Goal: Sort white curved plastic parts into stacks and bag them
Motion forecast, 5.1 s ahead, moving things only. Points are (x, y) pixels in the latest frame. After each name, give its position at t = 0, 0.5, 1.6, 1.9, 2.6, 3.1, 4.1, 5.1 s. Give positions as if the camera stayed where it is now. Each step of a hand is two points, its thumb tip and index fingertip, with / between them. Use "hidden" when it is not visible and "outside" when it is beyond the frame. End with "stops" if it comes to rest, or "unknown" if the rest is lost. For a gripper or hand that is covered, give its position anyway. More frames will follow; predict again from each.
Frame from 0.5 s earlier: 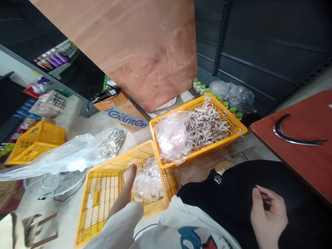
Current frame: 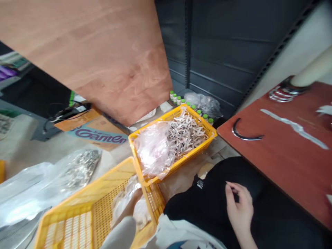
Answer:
black curved plastic part: outside outside outside (248, 124) (237, 125) (245, 132) (246, 134) hidden
black curved plastic part: hidden hidden hidden hidden hidden hidden outside (237, 124)
right hand: (227, 187)/(227, 184) (255, 188)/(247, 181) outside (259, 125)/(254, 125) (247, 129)/(243, 131) (278, 128)/(269, 124) outside (243, 123)/(244, 123)

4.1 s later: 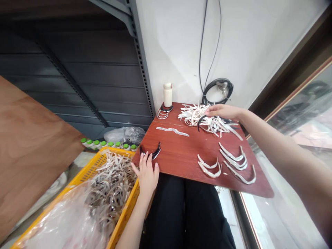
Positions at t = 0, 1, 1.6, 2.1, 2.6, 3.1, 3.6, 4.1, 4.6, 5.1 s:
black curved plastic part: (201, 119) (145, 150) (147, 155) (145, 155) (152, 155) (152, 155) (152, 155) hidden hidden hidden
black curved plastic part: hidden hidden hidden hidden hidden hidden (193, 119) (146, 150) (148, 152) (152, 151)
right hand: (204, 114)/(205, 117) (147, 147)/(149, 146) (152, 153)/(152, 154) (149, 156)/(149, 157) (207, 124)/(208, 126) (215, 129)/(215, 130) (198, 113)/(196, 117) (148, 151)/(149, 150) (150, 152)/(152, 153) (192, 128)/(191, 129)

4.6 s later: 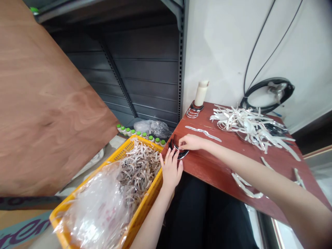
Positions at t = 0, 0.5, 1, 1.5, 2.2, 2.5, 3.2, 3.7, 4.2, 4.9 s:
black curved plastic part stack: (181, 156) (181, 156) (181, 156) (181, 156) (181, 156) (181, 156) (174, 152) (176, 155) (180, 157) (180, 157)
black curved plastic part: hidden hidden hidden (233, 114) (176, 143) (182, 143) hidden hidden hidden hidden
small clear plastic bag: hidden hidden hidden hidden hidden hidden hidden hidden (114, 207) (161, 191)
right hand: (180, 148)/(181, 150) (230, 133)/(227, 134) (256, 136)/(254, 135) (241, 111)/(240, 115) (175, 147)/(177, 143) (178, 136)/(180, 135) (175, 158)/(177, 151) (180, 158)/(179, 156) (188, 185)/(184, 176) (168, 195)/(168, 194)

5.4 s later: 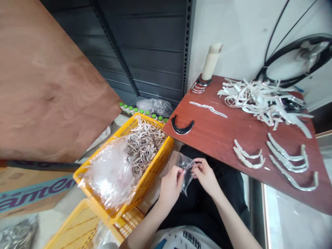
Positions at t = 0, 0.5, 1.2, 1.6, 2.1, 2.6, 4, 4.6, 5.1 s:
black curved plastic part stack: (181, 131) (181, 131) (177, 133) (180, 136) (187, 178) (188, 165) (183, 172) (180, 179) (153, 183)
small clear plastic bag: (182, 168) (175, 162) (174, 159) (175, 157) (179, 159) (175, 161) (177, 174) (178, 179) (143, 188)
left hand: (184, 173)/(183, 175) (184, 176)/(186, 166) (177, 173)/(180, 165) (180, 167)/(179, 157) (183, 172)/(183, 157) (183, 179)/(191, 164) (190, 198)/(196, 174) (202, 208)/(203, 178) (141, 190)/(135, 176)
right hand: (193, 169)/(193, 162) (189, 170)/(188, 163) (177, 139)/(174, 132) (185, 144)/(179, 138) (200, 189)/(190, 183) (192, 179)/(186, 177) (191, 186)/(196, 196) (197, 185)/(195, 186) (198, 180)/(196, 178)

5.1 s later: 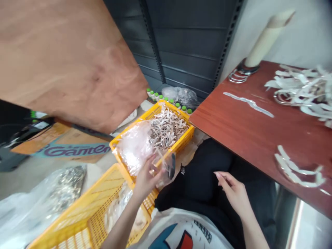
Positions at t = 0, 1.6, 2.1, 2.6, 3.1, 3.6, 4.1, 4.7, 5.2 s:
white curved plastic part: hidden hidden outside outside (242, 150) (240, 146) (242, 147) (240, 147) (238, 146)
white curved plastic part: hidden hidden hidden hidden hidden outside outside (258, 139) (238, 141)
right hand: (218, 176)/(215, 174) (284, 164)/(271, 157) outside outside (242, 123)/(239, 119) outside outside (287, 140)/(275, 140) (245, 141)/(242, 144)

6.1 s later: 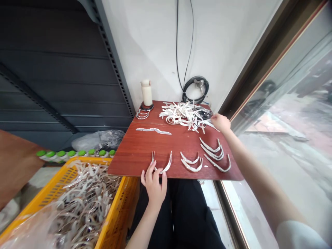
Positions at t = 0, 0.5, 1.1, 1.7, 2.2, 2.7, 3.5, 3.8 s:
white curved plastic part: hidden (206, 122) (194, 118) (156, 158) (157, 161) (161, 162) stops
left hand: (163, 172)/(163, 169) (163, 172)/(162, 168) (163, 173)/(163, 169) (162, 174)/(163, 170) (162, 173)/(159, 164) stops
right hand: (211, 119)/(210, 119) (206, 122)/(206, 121) (190, 122)/(191, 120) (161, 158)/(158, 158) (161, 162)/(160, 162) (198, 120)/(196, 119) (208, 108)/(210, 110) (204, 107)/(206, 107)

